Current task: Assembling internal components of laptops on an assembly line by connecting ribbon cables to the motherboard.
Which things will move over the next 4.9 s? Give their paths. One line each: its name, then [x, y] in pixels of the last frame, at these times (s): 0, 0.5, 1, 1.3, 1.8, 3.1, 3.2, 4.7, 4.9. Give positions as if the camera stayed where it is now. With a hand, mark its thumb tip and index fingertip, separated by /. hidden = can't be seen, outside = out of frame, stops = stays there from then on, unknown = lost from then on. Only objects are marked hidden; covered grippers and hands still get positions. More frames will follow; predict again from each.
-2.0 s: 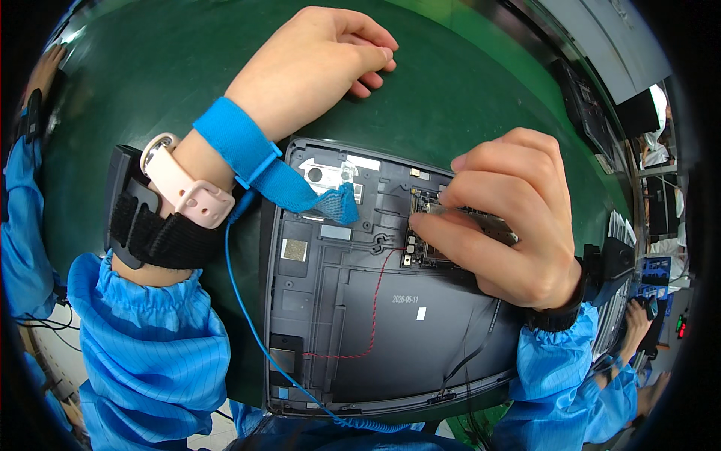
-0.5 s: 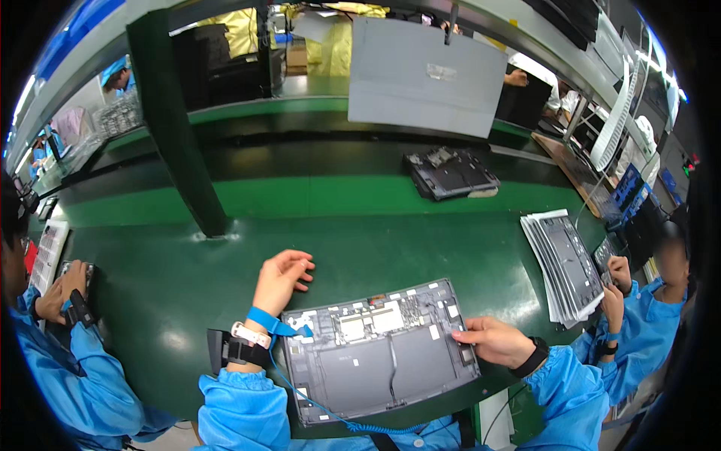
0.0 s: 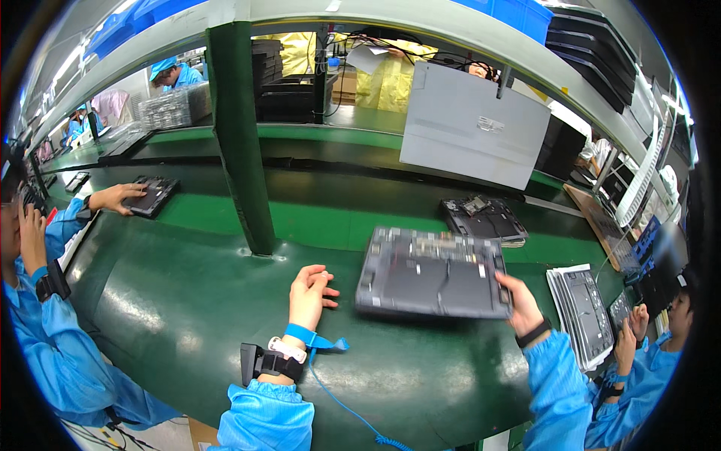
gray laptop chassis: [434, 274] [312, 196] stops
gray laptop chassis: [484, 221] [484, 221] [484, 221] [467, 223] [445, 210] [399, 384] stops
laptop motherboard: [474, 205] [474, 205] [474, 205] [474, 205] [454, 189] [398, 353] [398, 353] [401, 345] [396, 345]
left hand: [324, 273]/[327, 268] [338, 284]/[338, 283] [332, 285]/[334, 281] [333, 287]/[333, 283] [331, 285]/[333, 282] [385, 340]/[383, 325] [386, 341]/[383, 326] [384, 358]/[377, 336] [382, 358]/[372, 335]
right hand: [496, 273]/[484, 274] [352, 189]/[340, 195] [486, 208]/[491, 204] [502, 228]/[509, 237] [482, 222]/[478, 226] [480, 358]/[479, 349] [480, 354]/[478, 346] [440, 341]/[435, 332] [439, 340]/[434, 334]

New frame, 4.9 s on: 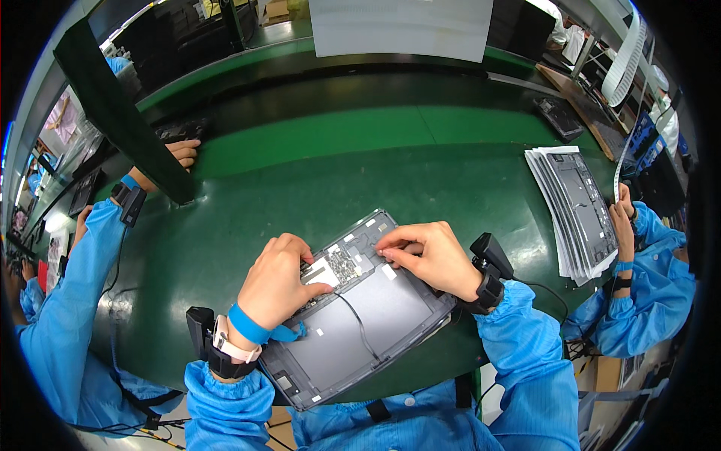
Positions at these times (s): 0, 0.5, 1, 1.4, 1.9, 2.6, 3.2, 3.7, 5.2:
laptop motherboard: [328, 271] [324, 262] [354, 264] [355, 261] [360, 272] [359, 273] [358, 270] [349, 267] [358, 264]
left hand: [324, 287]/[305, 262] [333, 264]/[321, 240] [370, 269]/[362, 260] [368, 262]/[362, 255] [363, 267]/[364, 255] [365, 268]/[357, 219] [366, 262]/[357, 210] [356, 259]/[350, 207] [368, 263]/[368, 257]
right hand: [389, 254]/[381, 248] [381, 263]/[382, 257] [384, 268]/[384, 264] [382, 262]/[383, 256] [392, 250]/[391, 244] [395, 249]/[393, 242] [396, 245]/[395, 238] [469, 294]/[461, 293] [388, 272]/[383, 258]

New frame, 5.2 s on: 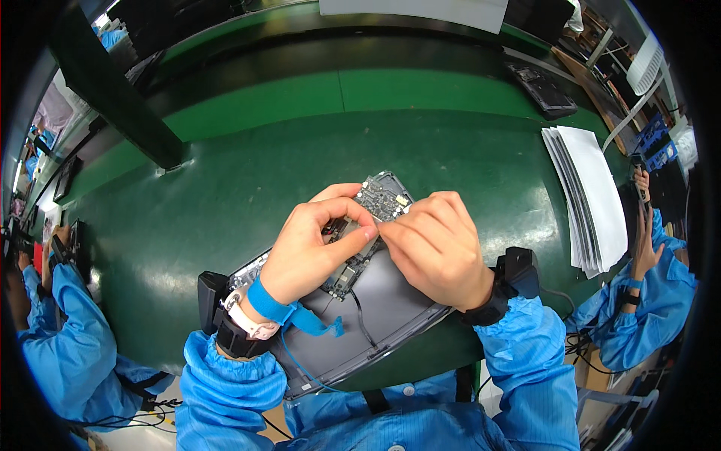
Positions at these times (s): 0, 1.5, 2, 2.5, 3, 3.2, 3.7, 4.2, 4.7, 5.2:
laptop motherboard: [360, 235] [364, 246] [363, 251] [366, 245] [367, 248] [367, 248] [363, 246] [359, 240] [356, 242] [339, 236]
left hand: [372, 234]/[372, 227] [372, 240]/[376, 233] [377, 251]/[374, 246] [373, 246]/[375, 234] [370, 247]/[377, 230] [370, 246]/[377, 230] [366, 246]/[371, 229] [364, 238]/[365, 187] [357, 241]/[363, 186] [338, 233]/[348, 176]
right hand: [395, 245]/[390, 229] [412, 240]/[412, 233] [399, 253]/[399, 246] [402, 246]/[407, 240] [411, 229]/[415, 224] [411, 228]/[416, 225] [408, 228]/[410, 222] [405, 226]/[408, 222] [402, 228]/[408, 225] [395, 233]/[398, 227]

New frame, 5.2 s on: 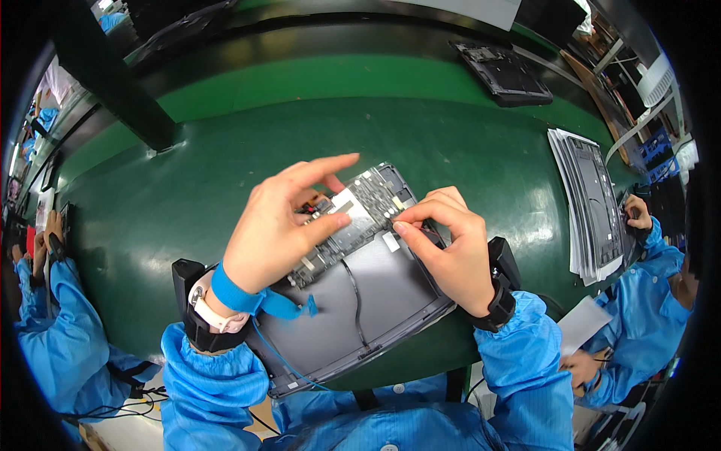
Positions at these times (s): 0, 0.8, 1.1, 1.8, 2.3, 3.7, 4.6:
laptop motherboard: [344, 229] [326, 232] [322, 230] [310, 243] [252, 274] stops
left hand: [341, 225]/[354, 165] [331, 228]/[337, 199] [329, 230]/[337, 199] [313, 221]/[319, 196] [226, 176]/[233, 164] [236, 173]/[246, 165] [240, 176]/[252, 168]
right hand: [400, 227]/[404, 221] [395, 235]/[397, 230] [398, 228]/[400, 214] [389, 237]/[387, 226] [329, 269]/[292, 260] [309, 267]/[283, 268] [466, 215]/[453, 201]

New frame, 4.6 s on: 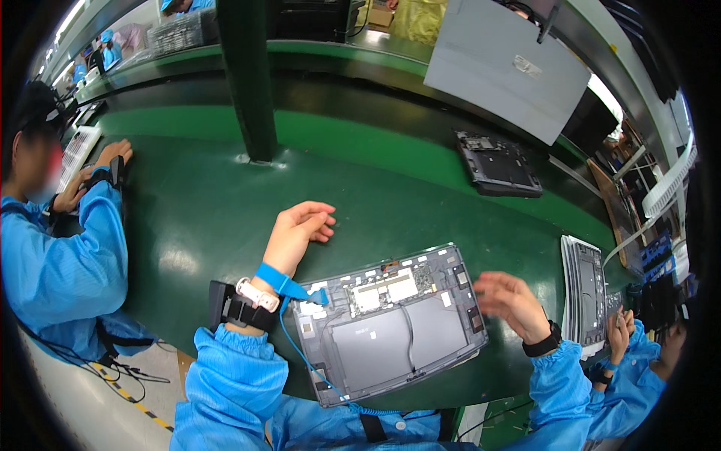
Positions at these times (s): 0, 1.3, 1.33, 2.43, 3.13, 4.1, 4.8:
gray laptop chassis: [386, 326] [325, 121] [322, 118] [327, 107] stops
gray laptop chassis: [498, 163] [498, 163] [498, 163] [457, 137] [419, 301] [389, 329] [389, 329]
laptop motherboard: [389, 289] [331, 99] [329, 96] [318, 85] stops
laptop motherboard: [481, 143] [481, 143] [481, 143] [443, 108] [374, 264] [342, 305] [389, 293]
left hand: [325, 213]/[333, 210] [327, 235]/[328, 228] [330, 235]/[332, 228] [329, 231]/[330, 224] [350, 262]/[349, 234] [358, 312]/[352, 290] [397, 286]/[390, 276]
right hand: [489, 289]/[479, 278] [378, 128]/[368, 127] [375, 123]/[365, 125] [492, 158]/[488, 160] [477, 321]/[466, 305] [461, 320]/[462, 316] [431, 296]/[427, 295]

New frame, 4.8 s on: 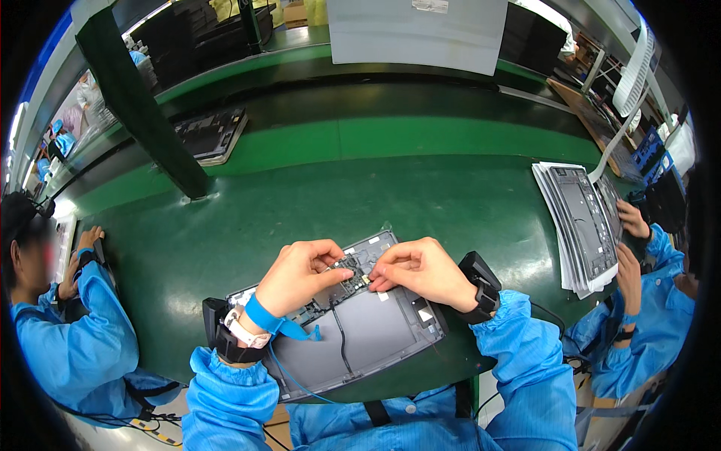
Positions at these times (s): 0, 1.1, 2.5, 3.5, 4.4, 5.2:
laptop motherboard: [327, 286] [331, 289] [349, 296] stops
right hand: [383, 275]/[380, 276] [380, 264]/[376, 261] stops

